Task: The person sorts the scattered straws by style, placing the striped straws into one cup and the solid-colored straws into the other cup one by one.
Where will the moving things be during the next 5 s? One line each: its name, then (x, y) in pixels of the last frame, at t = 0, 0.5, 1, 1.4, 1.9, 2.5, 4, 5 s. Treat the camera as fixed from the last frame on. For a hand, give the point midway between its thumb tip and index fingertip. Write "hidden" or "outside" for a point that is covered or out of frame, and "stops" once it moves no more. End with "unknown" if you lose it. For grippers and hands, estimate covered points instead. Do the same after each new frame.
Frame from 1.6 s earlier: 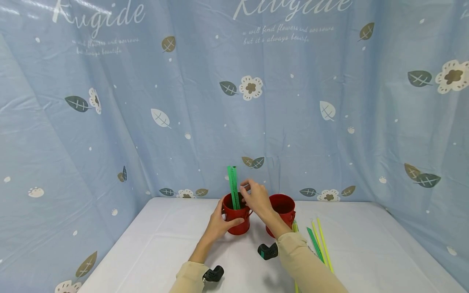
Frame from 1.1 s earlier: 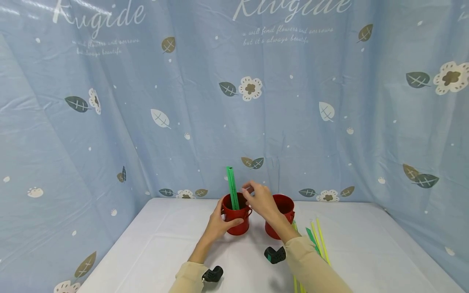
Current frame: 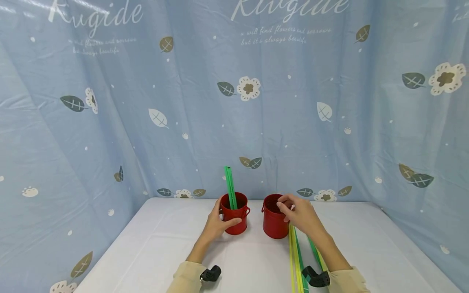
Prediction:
green wrapped straw: (316, 254) (316, 254) (316, 254) (319, 254) (324, 247) (323, 249) (326, 237) (312, 198)
right hand: (278, 206) (300, 218) (305, 233) (309, 239) (311, 245) (310, 248) (309, 230) (304, 203)

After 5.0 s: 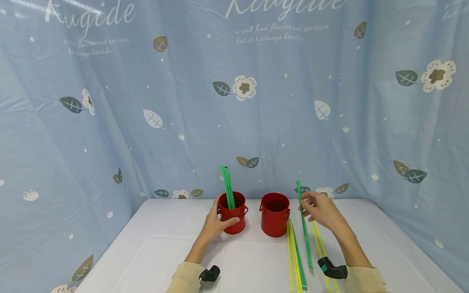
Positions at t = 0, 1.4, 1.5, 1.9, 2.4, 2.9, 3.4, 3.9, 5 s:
green wrapped straw: (305, 225) (260, 195) (258, 190) (250, 181) (245, 172) (240, 177) (239, 186) (238, 189) (230, 189)
right hand: (301, 202) (259, 180) (257, 176) (249, 166) (244, 156) (239, 163) (236, 176) (235, 182) (238, 188)

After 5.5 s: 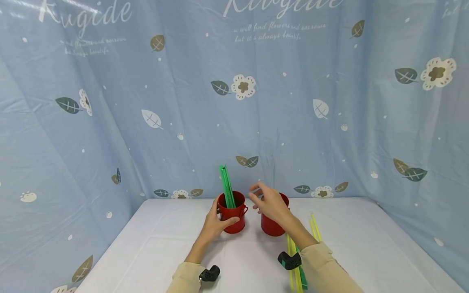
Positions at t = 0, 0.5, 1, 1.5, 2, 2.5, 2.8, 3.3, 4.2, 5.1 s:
green wrapped straw: (303, 275) (303, 275) (303, 275) (303, 275) (303, 275) (306, 254) (307, 254) (312, 254) (315, 255) (321, 247)
right hand: (247, 196) (264, 202) (285, 202) (291, 211) (296, 231) (294, 235) (296, 236) (299, 238) (301, 238) (301, 224)

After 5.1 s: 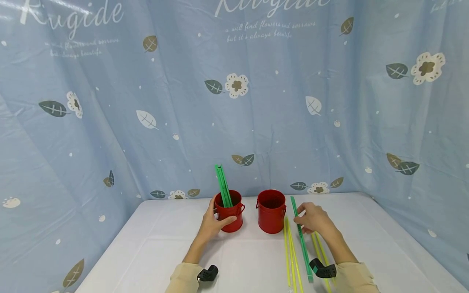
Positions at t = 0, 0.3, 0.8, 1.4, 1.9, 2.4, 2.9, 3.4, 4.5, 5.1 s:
green wrapped straw: (302, 239) (302, 236) (300, 229) (293, 214) (277, 206) (257, 190) (241, 169) (239, 171) (236, 185) (233, 186)
right hand: (297, 221) (297, 215) (295, 207) (289, 199) (274, 196) (253, 181) (241, 160) (238, 161) (233, 184) (232, 185)

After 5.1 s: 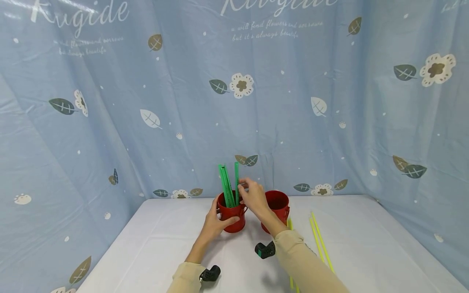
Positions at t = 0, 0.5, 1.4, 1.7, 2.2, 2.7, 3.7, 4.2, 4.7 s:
left hand: (227, 207) (228, 206) (225, 205) (223, 204) (220, 198) (226, 191) (263, 191) (272, 200) (272, 202)
right hand: (236, 185) (238, 184) (271, 199) (285, 199) (303, 203) (304, 207) (298, 223) (293, 233) (293, 238)

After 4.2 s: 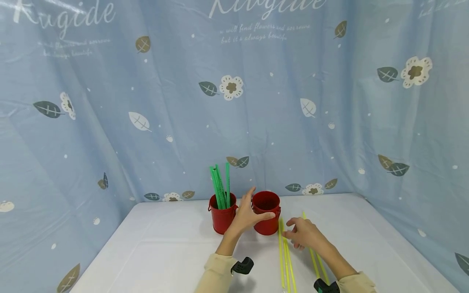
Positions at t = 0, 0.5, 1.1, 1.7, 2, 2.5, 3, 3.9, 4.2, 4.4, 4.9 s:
yellow wrapped straw: (289, 256) (289, 256) (290, 256) (292, 256) (293, 257) (293, 255) (294, 252) (296, 242) (297, 238) (297, 236) (297, 230)
right hand: (285, 234) (284, 238) (284, 241) (284, 242) (284, 240) (285, 238) (287, 234) (290, 222) (291, 218) (291, 216) (292, 212)

